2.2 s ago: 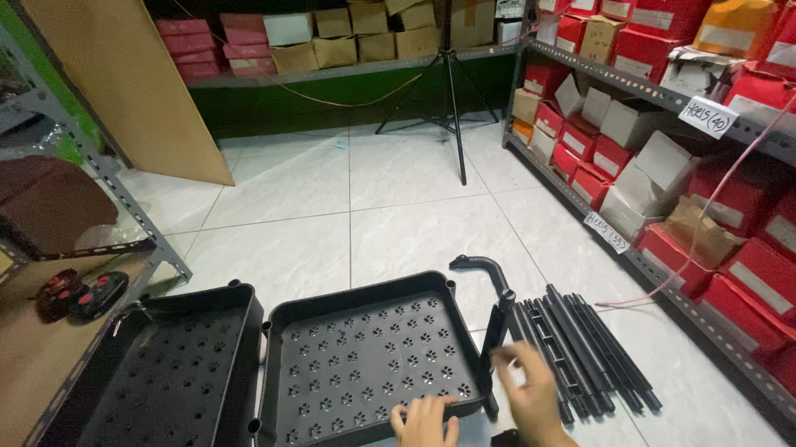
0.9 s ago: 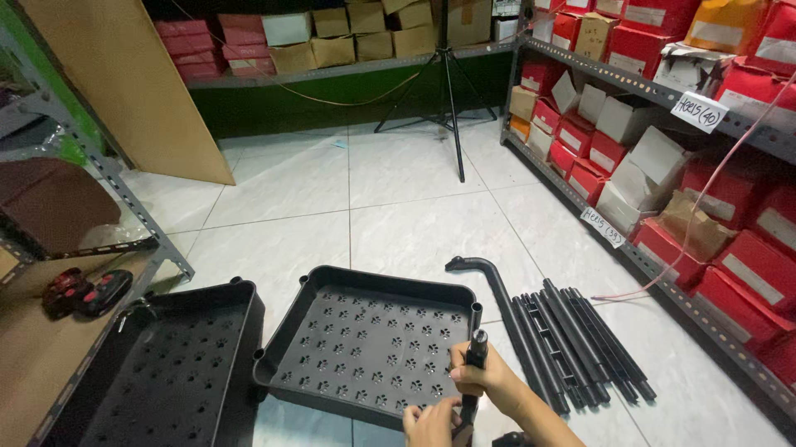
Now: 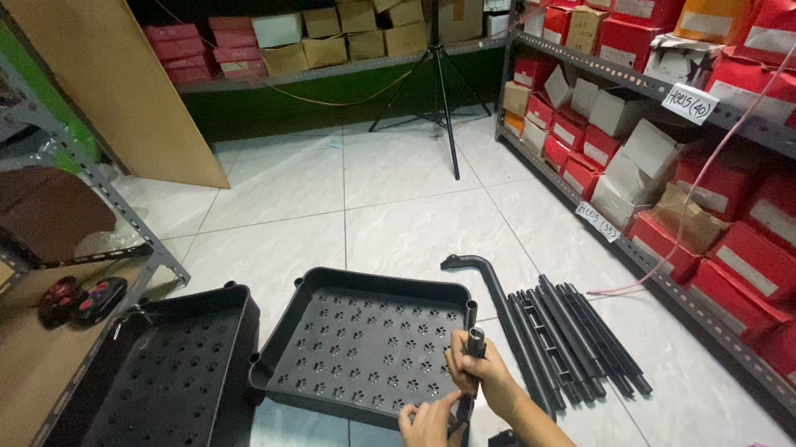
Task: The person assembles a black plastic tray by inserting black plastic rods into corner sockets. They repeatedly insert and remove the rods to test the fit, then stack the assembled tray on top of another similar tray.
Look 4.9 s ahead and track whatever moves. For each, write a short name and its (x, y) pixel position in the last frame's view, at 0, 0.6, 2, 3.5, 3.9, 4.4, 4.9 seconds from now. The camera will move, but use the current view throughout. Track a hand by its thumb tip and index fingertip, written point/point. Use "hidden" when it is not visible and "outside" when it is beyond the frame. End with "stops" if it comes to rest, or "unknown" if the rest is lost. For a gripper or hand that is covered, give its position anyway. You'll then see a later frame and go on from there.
black plastic rod: (470, 371) (471, 368) (474, 364) (481, 367) (493, 328) (542, 323) (541, 330)
left hand: (464, 424)/(456, 396) (462, 429)/(457, 393) (463, 424)/(459, 396) (456, 411)/(455, 404) (470, 428)/(471, 387) (534, 393)/(527, 361) (531, 394)/(521, 360)
right hand: (465, 355)/(465, 364) (476, 361)/(463, 353) (478, 371)/(474, 364) (488, 344)/(471, 378) (510, 323)/(477, 344) (541, 337)/(544, 330) (539, 350)/(550, 340)

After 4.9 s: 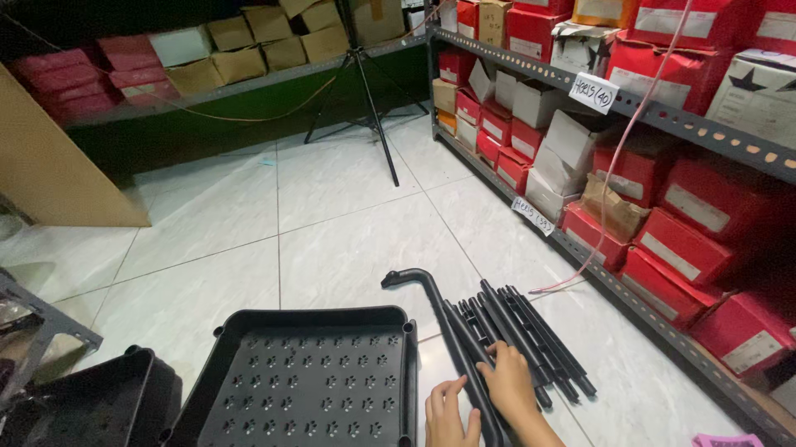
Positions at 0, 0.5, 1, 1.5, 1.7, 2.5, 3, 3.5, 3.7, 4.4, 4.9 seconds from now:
black plastic tray with paw-print holes: (308, 385) (308, 385) (308, 385) (308, 388) (304, 384) (300, 377) (304, 359) stops
black plastic rod: (471, 350) (463, 376) stops
black plastic bar with two pegs: hidden hidden hidden hidden hidden (403, 374) (398, 374) (396, 387) (394, 397) (387, 404) (378, 402)
left hand: (475, 416)/(463, 379) (399, 427)/(392, 394) outside/(358, 414) outside outside outside outside/(304, 446) (322, 439)/(284, 423) outside/(294, 435) (341, 443)/(286, 428) (309, 441)/(268, 427)
right hand: (480, 365)/(492, 352) (470, 373)/(484, 345) (397, 408)/(421, 365) (399, 420)/(416, 383) (407, 411)/(415, 379) (410, 390)/(410, 366) (392, 398)/(403, 362) (390, 407)/(403, 371) (386, 415)/(399, 380) (378, 421)/(373, 408) outside/(370, 399)

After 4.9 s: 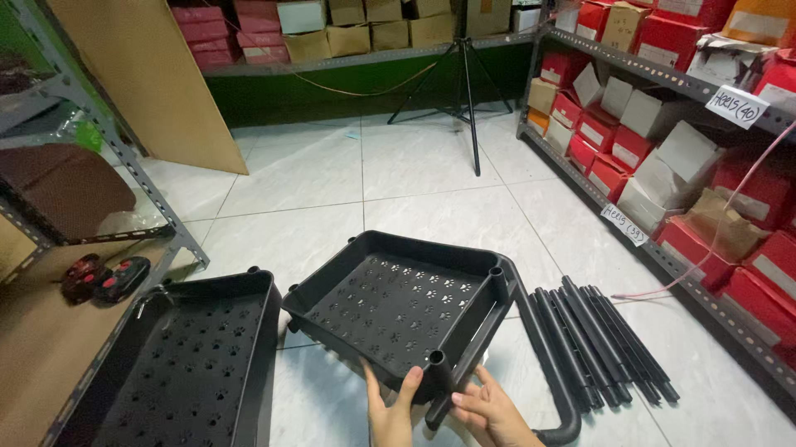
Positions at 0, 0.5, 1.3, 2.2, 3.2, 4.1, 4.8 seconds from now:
black plastic tray with paw-print holes: (396, 310) (399, 311) (400, 323) (403, 325) (386, 320) (399, 344) (384, 331)
black plastic bar with two pegs: (470, 358) (469, 360) (451, 389) (480, 370) (405, 388) (377, 358) (363, 343)
left hand: (416, 374)/(369, 358) (409, 373)/(367, 350) (365, 390)/(348, 358) (490, 350)/(465, 313) (466, 324)/(454, 308) (450, 357)/(455, 327) (435, 373)/(402, 311)
right hand: (455, 395)/(459, 356) (452, 400)/(456, 360) (494, 353)/(509, 321) (487, 349)/(506, 321) (475, 371)/(492, 337) (463, 360)/(491, 334) (465, 312)/(480, 282)

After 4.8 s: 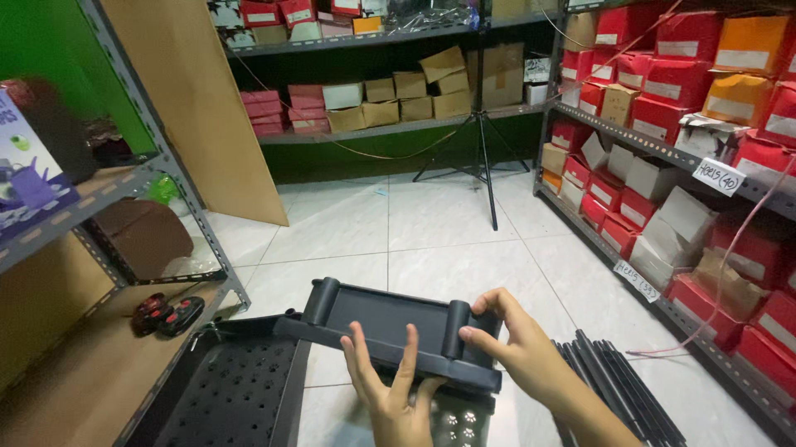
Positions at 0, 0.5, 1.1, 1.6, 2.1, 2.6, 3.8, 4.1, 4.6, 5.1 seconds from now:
black plastic tray with paw-print holes: (404, 348) (403, 348) (418, 347) (411, 350) (413, 362) (439, 368) (454, 384) (456, 386) (449, 386) (455, 370)
black plastic bar with two pegs: (388, 351) (366, 346) (374, 354) (373, 360) (401, 398) (429, 393) (457, 424) (463, 423) (474, 411) (486, 393)
left hand: (442, 379)/(417, 328) (448, 379)/(381, 354) (441, 385)/(370, 340) (430, 390)/(371, 345) (396, 380)/(384, 372) (427, 391)/(426, 381) (365, 384)/(368, 380) (371, 389)/(380, 385) (380, 367)/(379, 357) (385, 346)/(383, 357)
right hand: (464, 331)/(477, 311) (421, 334)/(434, 329) (431, 314)/(425, 304) (425, 319)/(424, 311) (443, 348)/(436, 336) (415, 348)/(420, 324) (386, 361)/(399, 346) (390, 359)/(402, 345) (402, 365)/(402, 345) (410, 428)/(422, 379)

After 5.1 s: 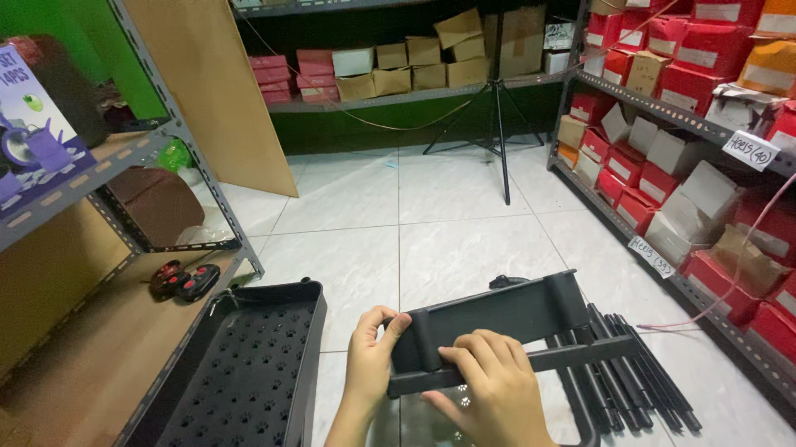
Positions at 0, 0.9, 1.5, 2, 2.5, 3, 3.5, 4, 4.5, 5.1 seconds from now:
black plastic tray with paw-print holes: (479, 341) (483, 326) (478, 327) (470, 314) (472, 320) (470, 325) (473, 340) (446, 330) (459, 326) (451, 314)
black plastic bar with two pegs: (512, 365) (520, 336) (511, 339) (506, 326) (505, 333) (500, 345) (512, 366) (484, 372) (504, 371) (538, 354)
left hand: (406, 316)/(403, 327) (417, 307)/(414, 325) (405, 305)/(396, 330) (399, 308)/(388, 331) (398, 302)/(389, 329) (395, 309)/(383, 332) (421, 344)/(398, 356) (404, 336)/(378, 351) (431, 343)/(395, 359) (473, 332)/(436, 359)
right hand: (433, 397)/(447, 350) (430, 381)/(475, 348) (422, 389)/(422, 360) (432, 383)/(421, 358) (454, 368)/(449, 353) (494, 357)/(412, 360) (491, 385)/(420, 366) (475, 395)/(420, 411) (495, 369)/(489, 378) (538, 351)/(522, 350)

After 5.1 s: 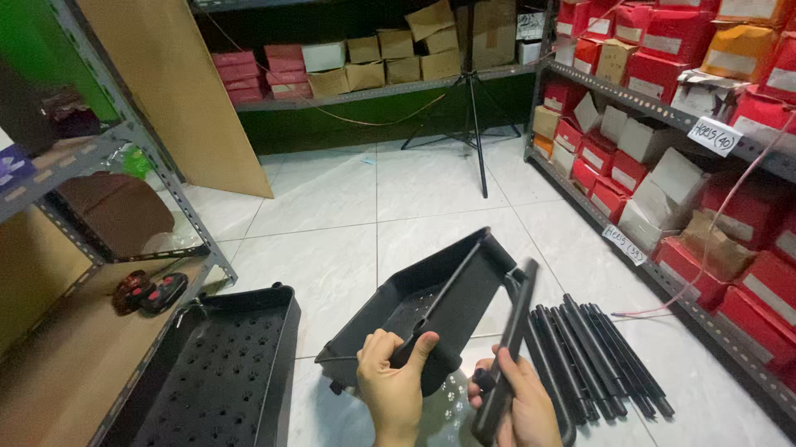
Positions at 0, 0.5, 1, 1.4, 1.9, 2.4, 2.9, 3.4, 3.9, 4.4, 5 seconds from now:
black plastic tray with paw-print holes: (417, 317) (417, 317) (419, 323) (401, 332) (409, 328) (409, 328) (415, 336) (410, 333) (416, 334) (427, 344) (412, 340)
black plastic bar with two pegs: (507, 351) (528, 359) (538, 348) (550, 351) (549, 339) (538, 333) (539, 347) stops
left hand: (437, 335)/(402, 365) (473, 347)/(448, 363) (505, 378)/(490, 373) (493, 403)/(477, 391) (555, 391)/(544, 354) (495, 370)/(483, 339) (397, 393)/(394, 372) (367, 399)/(369, 372) (373, 415)/(383, 402) (382, 438)/(389, 429) (423, 437)/(415, 418)
right hand: (508, 348)/(493, 348) (531, 365)/(516, 386) (540, 371)/(536, 365) (555, 367)/(559, 347) (555, 366)/(561, 344) (528, 360)/(530, 334) (460, 404)/(443, 385) (475, 380)/(465, 356) (431, 395)/(418, 380) (468, 391)/(452, 385) (429, 432)/(435, 425)

